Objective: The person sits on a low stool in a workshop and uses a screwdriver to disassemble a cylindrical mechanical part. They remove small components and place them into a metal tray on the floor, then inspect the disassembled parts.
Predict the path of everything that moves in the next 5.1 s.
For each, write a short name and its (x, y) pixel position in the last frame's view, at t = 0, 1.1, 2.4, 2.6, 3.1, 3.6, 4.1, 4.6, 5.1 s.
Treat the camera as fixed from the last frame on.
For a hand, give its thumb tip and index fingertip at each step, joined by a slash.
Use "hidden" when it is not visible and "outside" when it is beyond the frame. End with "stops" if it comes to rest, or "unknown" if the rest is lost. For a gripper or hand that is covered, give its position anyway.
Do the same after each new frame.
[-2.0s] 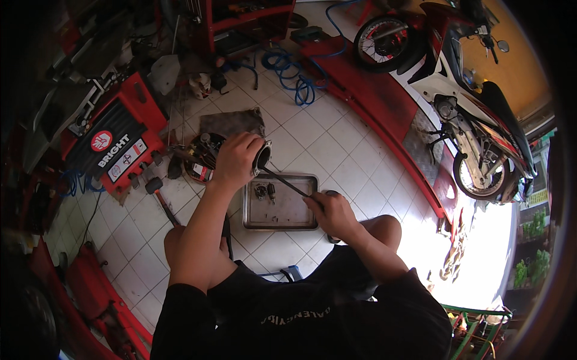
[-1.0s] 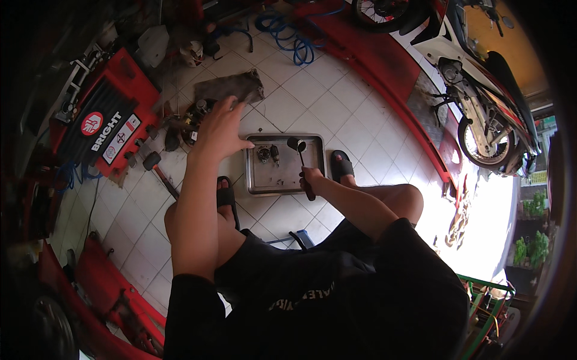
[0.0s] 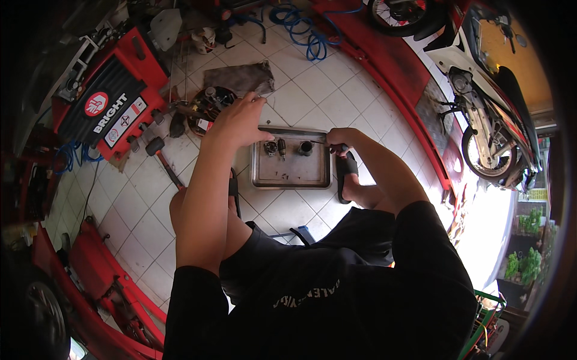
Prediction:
long screwdriver with dark handle: (333, 148) (332, 128) (328, 150) stops
left hand: (267, 138)/(261, 102) (264, 145)/(257, 112) (273, 159)/(273, 133) stops
right hand: (325, 147)/(327, 149) (349, 141)/(342, 133) (340, 155)/(336, 154) stops

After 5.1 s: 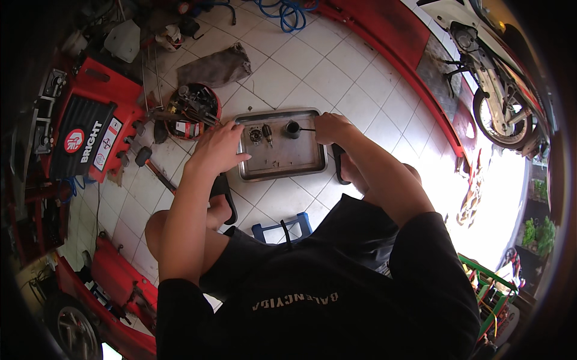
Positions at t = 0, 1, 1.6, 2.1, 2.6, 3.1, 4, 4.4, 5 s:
long screwdriver with dark handle: (312, 130) (309, 136) (313, 129) (316, 132) (318, 133) (319, 132) (316, 112) (310, 126) (309, 130)
right hand: (324, 136)/(323, 133) (320, 139)/(319, 136) (324, 134)/(322, 129) (327, 135)/(326, 130) (328, 134)/(327, 131) (330, 134)/(329, 131) (328, 125)/(326, 122) (321, 131)/(319, 128) (323, 137)/(318, 133)

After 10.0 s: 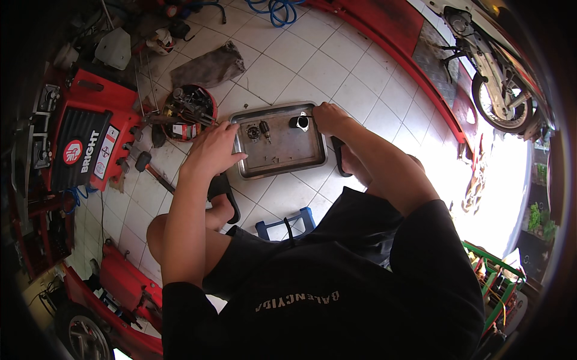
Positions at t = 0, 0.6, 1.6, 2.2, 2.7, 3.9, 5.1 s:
long screwdriver with dark handle: (310, 116) (307, 121) hidden (294, 125) (305, 123) (309, 125) (317, 112)
right hand: (323, 125)/(319, 121) (320, 127)/(315, 122) (321, 133)/(321, 131) (313, 132)/(309, 130) (318, 131)/(316, 129) (322, 130)/(318, 126) (325, 121)/(322, 114)

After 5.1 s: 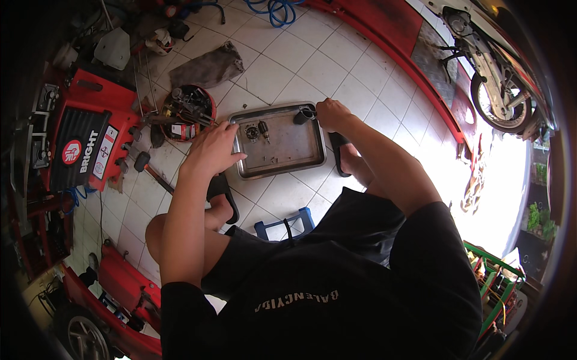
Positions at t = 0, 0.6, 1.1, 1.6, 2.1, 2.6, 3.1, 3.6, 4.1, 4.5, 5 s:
long screwdriver with dark handle: (316, 112) (309, 118) (312, 121) (309, 127) (309, 124) (289, 151) (304, 132) (284, 142) (282, 138) (280, 132) (288, 140)
dark cylindrical metal motor housing: (304, 114) (298, 119) (296, 127) (297, 123) (295, 124) (295, 124) (321, 114) (294, 122) (296, 122) (301, 122) (301, 118)
left hand: (238, 158)/(233, 126) (240, 155)/(231, 127) (238, 157)/(233, 125) (237, 157)/(231, 125) (241, 150)/(232, 124) (234, 147)/(224, 116) (232, 148)/(224, 115) (226, 150)/(217, 118) (233, 146)/(225, 114) stops
right hand: (324, 121)/(321, 114) (322, 125)/(318, 120) (323, 126)/(319, 120) (320, 131)/(317, 127) (314, 127)/(314, 124) (288, 156)/(289, 160) (289, 139)/(291, 134) (278, 142)/(278, 144) (275, 139)/(273, 139) (263, 143)/(268, 137) (278, 143)/(279, 142)

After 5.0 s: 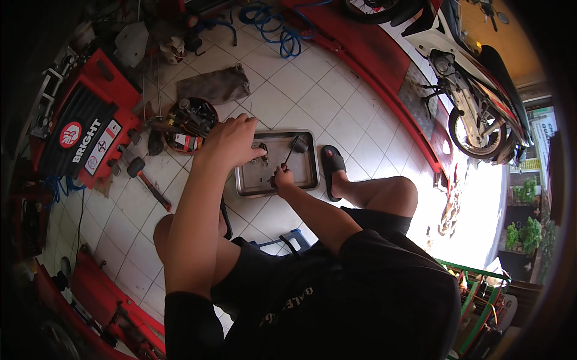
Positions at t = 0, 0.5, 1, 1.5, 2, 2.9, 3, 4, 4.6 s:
long screwdriver with dark handle: (285, 164) (307, 166) (295, 170) (280, 188) (284, 179) (285, 143) (285, 143) (288, 142) (288, 139)
dark cylindrical metal motor housing: (299, 144) (297, 146) (282, 153) (282, 155) (280, 150) (278, 152) (278, 152) (270, 146) (271, 150)
right hand: (276, 166)/(276, 165) (305, 173)/(303, 175) (301, 177)/(298, 177) (276, 196)/(277, 194) (283, 187)/(284, 183) (293, 141)/(292, 140) (294, 141)/(293, 139) (297, 140)/(298, 137) (298, 141)/(298, 136)

